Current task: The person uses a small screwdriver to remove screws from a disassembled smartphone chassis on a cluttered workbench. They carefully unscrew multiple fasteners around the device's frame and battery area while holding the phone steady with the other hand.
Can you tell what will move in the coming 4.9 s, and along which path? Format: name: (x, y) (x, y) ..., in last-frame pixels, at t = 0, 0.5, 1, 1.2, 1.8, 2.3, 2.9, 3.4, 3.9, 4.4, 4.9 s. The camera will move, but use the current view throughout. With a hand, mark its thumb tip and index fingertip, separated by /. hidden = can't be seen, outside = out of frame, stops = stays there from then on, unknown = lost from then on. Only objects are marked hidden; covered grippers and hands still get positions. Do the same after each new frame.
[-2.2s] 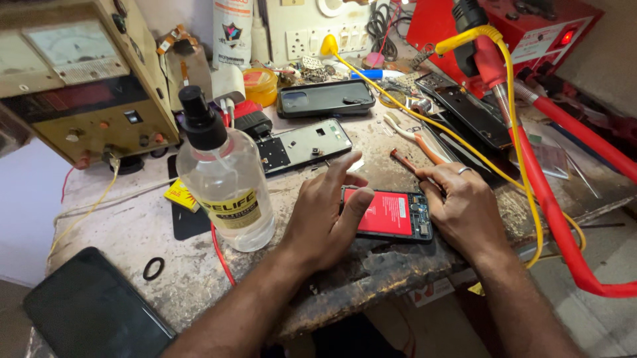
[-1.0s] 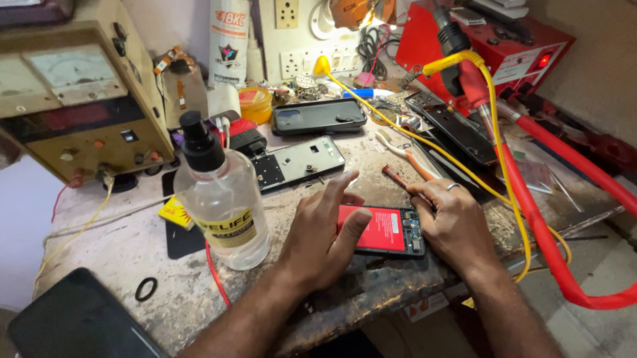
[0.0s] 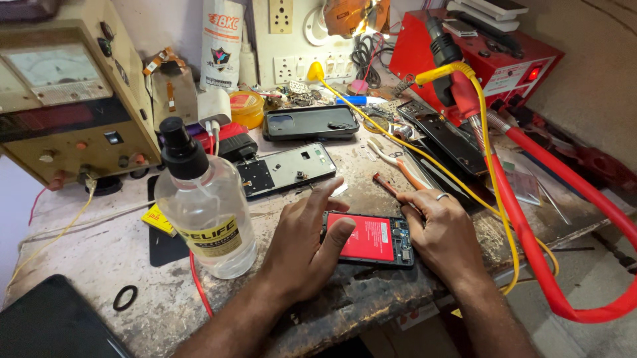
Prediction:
left hand: (351, 221)/(339, 180) (376, 273)/(355, 201) (372, 264)/(348, 199) stops

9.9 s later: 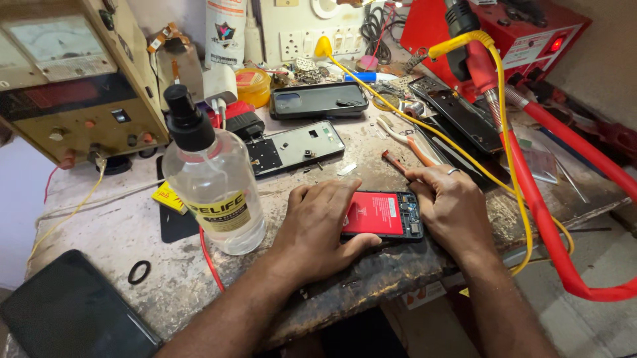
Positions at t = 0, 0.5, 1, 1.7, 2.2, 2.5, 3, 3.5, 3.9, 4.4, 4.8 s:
small black plastic phone cover piece: hidden hidden hidden hidden hidden hidden hidden hidden hidden (438, 198) (419, 180)
left hand: (377, 245)/(354, 179) (378, 245)/(353, 179) (378, 243)/(354, 176) (378, 246)/(354, 174) (376, 246)/(352, 176) (373, 249)/(350, 180) (377, 248)/(352, 176) (377, 251)/(352, 180) (375, 247)/(352, 181) (394, 256)/(370, 179) (412, 196)/(412, 184)
right hand: (413, 183)/(411, 173) (413, 184)/(411, 174) (415, 182)/(411, 172) (413, 183)/(410, 173) (477, 208)/(485, 199) (405, 275)/(406, 260) (370, 297)/(371, 272) (379, 305)/(375, 269) (410, 318)/(379, 268) (437, 194)/(433, 166) (445, 163)/(420, 161)

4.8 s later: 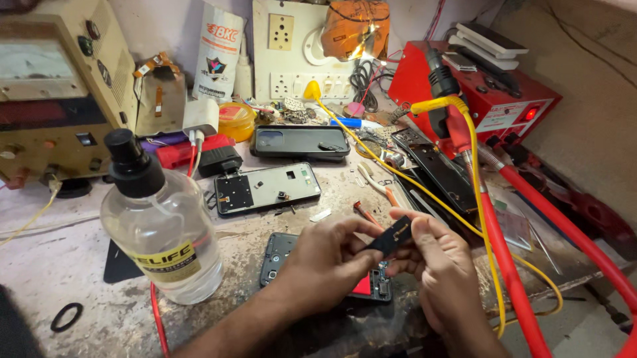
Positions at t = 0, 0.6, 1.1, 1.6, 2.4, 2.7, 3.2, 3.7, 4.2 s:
small red screwdriver: (368, 217) (368, 217) (368, 217) (368, 217) (368, 217) (368, 217) (368, 217) (382, 226) (432, 195)
small black plastic phone cover piece: (389, 240) (406, 229) (378, 261) (376, 258) (374, 252) (373, 249) (374, 246) stops
left hand: (380, 256)/(383, 241) (382, 265)/(376, 225) (370, 313)/(362, 249) (369, 312)/(364, 248) (368, 310)/(361, 246) (371, 306)/(362, 236) (369, 302)/(373, 253) (368, 301)/(373, 253) (372, 310)/(373, 262)
right hand: (417, 222)/(393, 216) (435, 236)/(423, 225) (397, 307)/(389, 283) (401, 298)/(395, 278) (385, 284)/(373, 237) (382, 285)/(381, 226) (384, 282)/(386, 231) (408, 240)/(406, 223) (417, 213)/(470, 158)

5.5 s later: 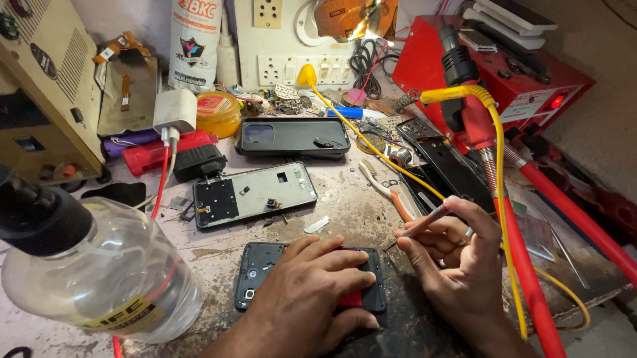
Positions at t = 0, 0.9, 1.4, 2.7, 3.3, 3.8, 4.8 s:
small red screwdriver: (419, 226) (411, 218) (410, 220) (402, 215) (391, 220) stops
right hand: (405, 246)/(451, 201) (399, 239)/(450, 187) (398, 240)/(448, 188) (388, 228)/(433, 184) (383, 244)/(412, 197) (384, 238)/(423, 189) (388, 244)/(419, 198)

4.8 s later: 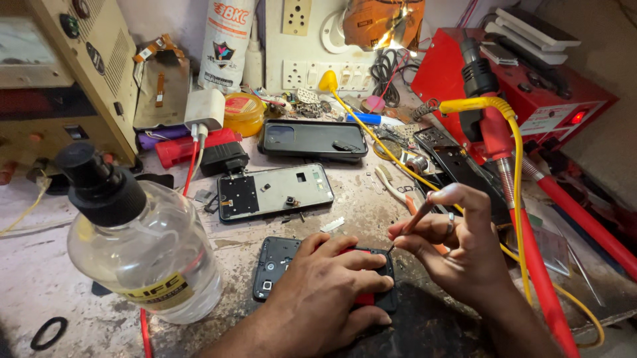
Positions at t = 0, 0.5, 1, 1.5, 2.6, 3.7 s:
small red screwdriver: (413, 222) (420, 200) (410, 202) (411, 203) (384, 231) (398, 260)
left hand: (386, 326)/(388, 288) (385, 324)/(379, 282) (382, 319)/(377, 281) (382, 318)/(375, 283) (379, 318)/(369, 280) (378, 319)/(369, 277)
right hand: (403, 246)/(437, 202) (404, 218)/(451, 172) (396, 218)/(436, 180) (396, 217)/(437, 182) (391, 239)/(379, 226) (403, 266)/(389, 252)

